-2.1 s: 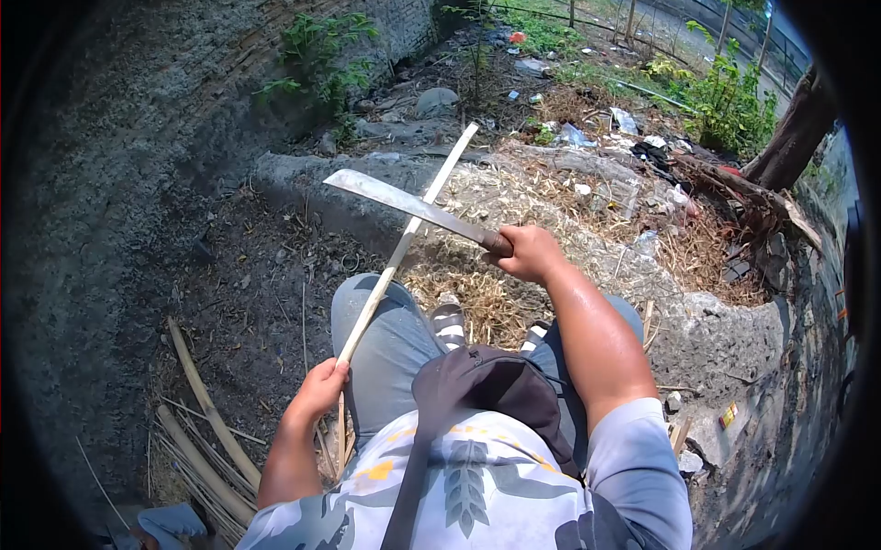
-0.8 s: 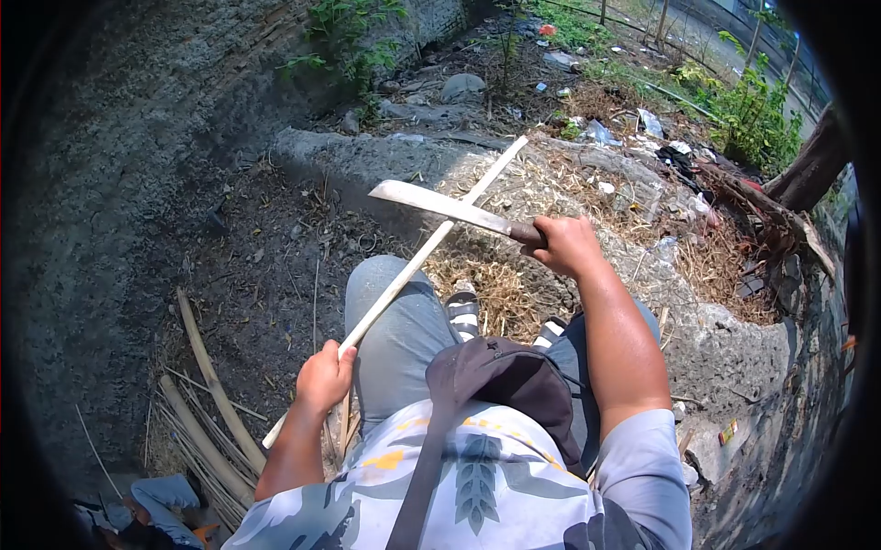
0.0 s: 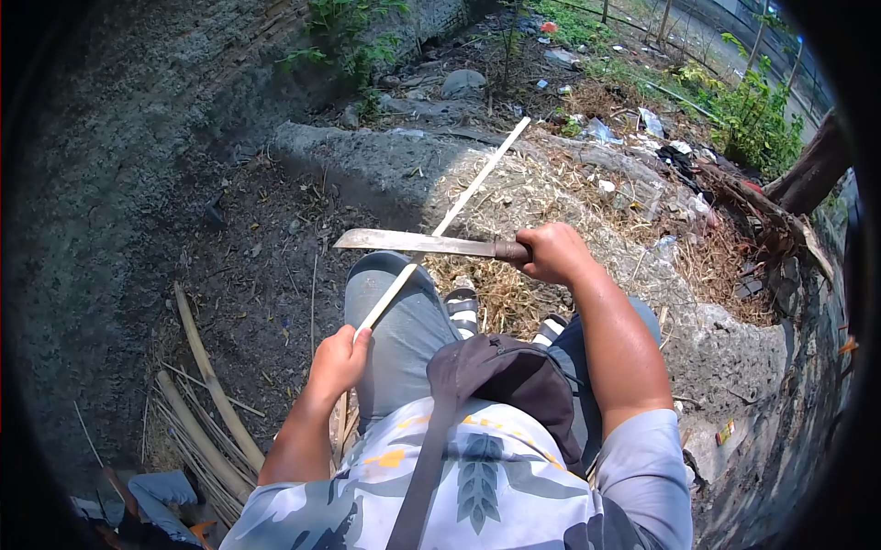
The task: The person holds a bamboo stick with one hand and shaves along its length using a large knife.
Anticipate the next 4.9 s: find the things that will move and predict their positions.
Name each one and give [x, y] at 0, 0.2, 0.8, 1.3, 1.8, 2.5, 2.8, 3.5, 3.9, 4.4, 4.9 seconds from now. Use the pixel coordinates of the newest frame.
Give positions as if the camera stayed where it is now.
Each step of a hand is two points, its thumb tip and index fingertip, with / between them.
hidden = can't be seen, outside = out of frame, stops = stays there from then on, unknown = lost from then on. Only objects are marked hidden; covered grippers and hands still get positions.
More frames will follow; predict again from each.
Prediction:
bamboo stick: [407, 272] [414, 266] [418, 263] [418, 262] [413, 273] [414, 270] [415, 261] [417, 264] [415, 268] [408, 246] [410, 256]
large knife with wooden handle: [438, 245] [489, 175] [491, 173] [451, 208] [423, 251] [435, 235] [441, 218] [437, 230] [470, 197] [453, 196] [472, 194]
right hand: [523, 264]/[528, 250] [541, 236]/[545, 227] [545, 233]/[549, 223] [532, 249]/[533, 238] [510, 264]/[514, 255] [525, 258]/[523, 248] [527, 254]/[525, 245] [525, 260]/[523, 250] [544, 248]/[542, 239] [526, 249]/[533, 240] [547, 240]/[546, 230]

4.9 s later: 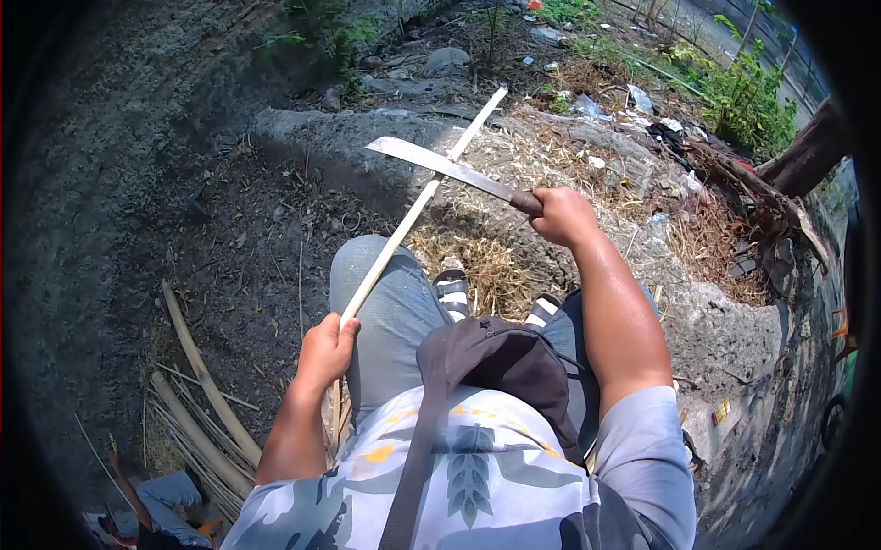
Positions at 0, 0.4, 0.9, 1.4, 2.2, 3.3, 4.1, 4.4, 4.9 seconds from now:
bamboo stick: [395, 239] [389, 248] [397, 241] [394, 258] [398, 248] [399, 250] [404, 249] [401, 250] [405, 242]
large knife with wooden handle: [458, 172] [421, 219] [442, 186] [536, 135] [461, 173] [428, 212] [429, 211] [493, 146] [469, 162]
right hand: [538, 218]/[537, 208] [515, 236]/[514, 225] [525, 230]/[525, 221] [559, 205]/[563, 202] [530, 231]/[534, 220] [514, 238]/[517, 228] [522, 237]/[520, 227] [541, 217]/[547, 209] [547, 217]/[546, 209]

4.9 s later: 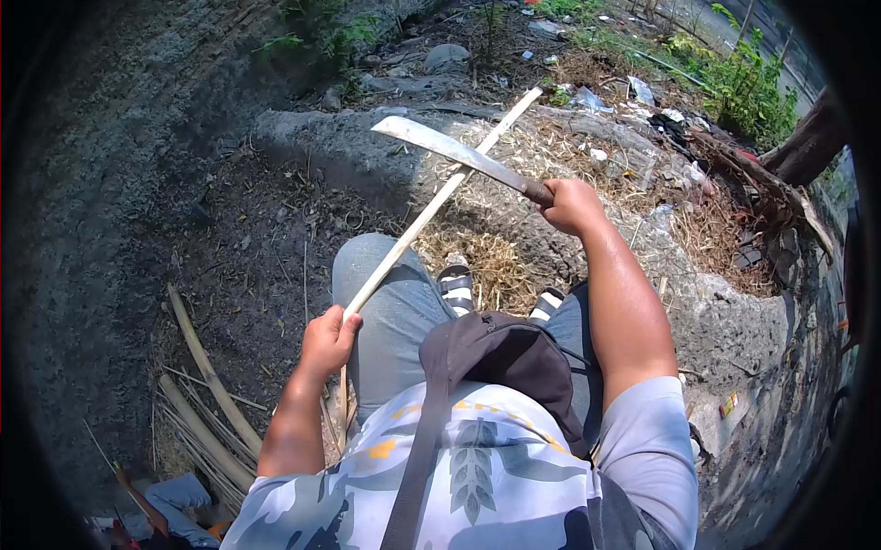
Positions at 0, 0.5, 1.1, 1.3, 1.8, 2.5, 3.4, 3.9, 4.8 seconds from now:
large knife with wooden handle: [468, 157] [488, 136] [452, 180] [451, 179] [500, 130] [489, 136] [508, 124] [454, 172] [486, 143]
right hand: [548, 210]/[547, 202] [545, 209]/[545, 199] [528, 221]/[537, 213] [527, 219]/[535, 211] [545, 201]/[555, 195] [548, 205]/[551, 196] [541, 206]/[551, 202] [528, 222]/[537, 210] [528, 209]/[545, 203]

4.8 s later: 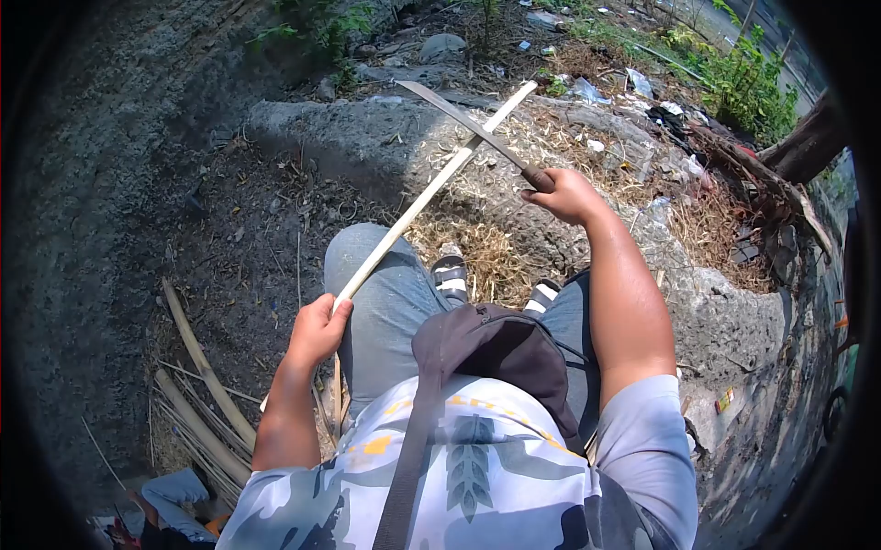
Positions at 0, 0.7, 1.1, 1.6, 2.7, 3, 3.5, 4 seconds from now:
bamboo stick: [395, 232] [396, 227] [400, 224] [398, 220] [334, 198] [337, 182] [351, 178] [346, 184]
large knife with wooden handle: [480, 132] [420, 188] [449, 149] [495, 126] [538, 83] [579, 80] [617, 84] [542, 65]
left hand: [349, 301]/[333, 320] [349, 301]/[332, 320] [348, 301]/[333, 321] [347, 301]/[332, 321] [309, 276]/[311, 301] [324, 264]/[315, 292] [349, 262]/[323, 285] [317, 270]/[314, 296]
right hand: [523, 199]/[541, 194] [506, 225]/[510, 212] [513, 214]/[523, 203] [537, 195]/[551, 193] [539, 161]/[550, 165] [555, 143]/[563, 155] [577, 129]/[579, 143] [548, 157]/[563, 162]

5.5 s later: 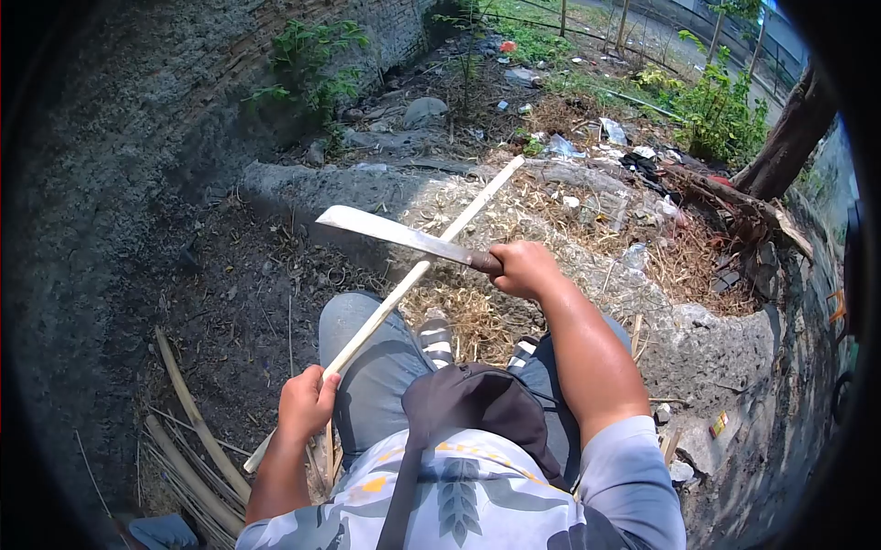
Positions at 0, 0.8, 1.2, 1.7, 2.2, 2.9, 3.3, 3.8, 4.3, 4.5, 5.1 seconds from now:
bamboo stick: [390, 301] [377, 280] [301, 249] [365, 269] [396, 307] [396, 308] [392, 309] [391, 305] stops
large knife with wooden handle: [416, 239] [438, 208] [567, 166] [513, 137] [413, 260] [421, 260] [419, 255] [422, 250] [400, 273] [442, 214] [440, 210]
left hand: [334, 377]/[324, 386] [310, 381]/[305, 393] [281, 376]/[286, 391] [319, 378]/[315, 377] [323, 386]/[325, 396] [325, 384]/[323, 399] stops
right hand: [499, 278]/[497, 266] [525, 257]/[525, 246] [546, 221]/[550, 228] [526, 224]/[538, 225] [503, 279]/[501, 268] [501, 289]/[502, 276] [495, 292]/[500, 277] [509, 281]/[506, 270] [497, 280]/[493, 271] [517, 262]/[515, 253] [518, 263]/[516, 255]

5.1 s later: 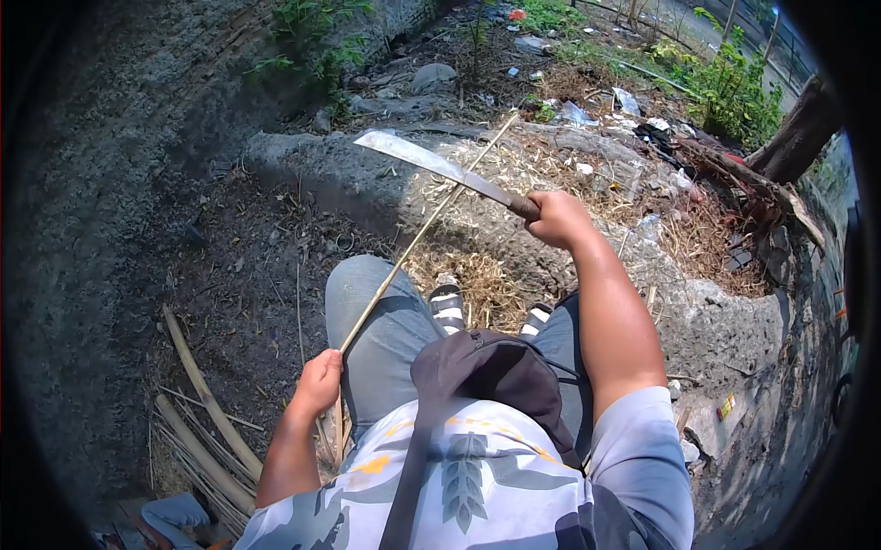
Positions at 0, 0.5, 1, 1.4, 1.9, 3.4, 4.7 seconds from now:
large knife with wooden handle: [453, 170] [412, 236] [497, 151] [425, 229] [540, 134] [539, 133] [398, 246]
right hand: [533, 226]/[532, 218] [506, 250]/[504, 241] [546, 221]/[547, 216] [518, 250]/[518, 238] [561, 205]/[568, 202] [556, 203]/[568, 203] [500, 254]/[493, 244]

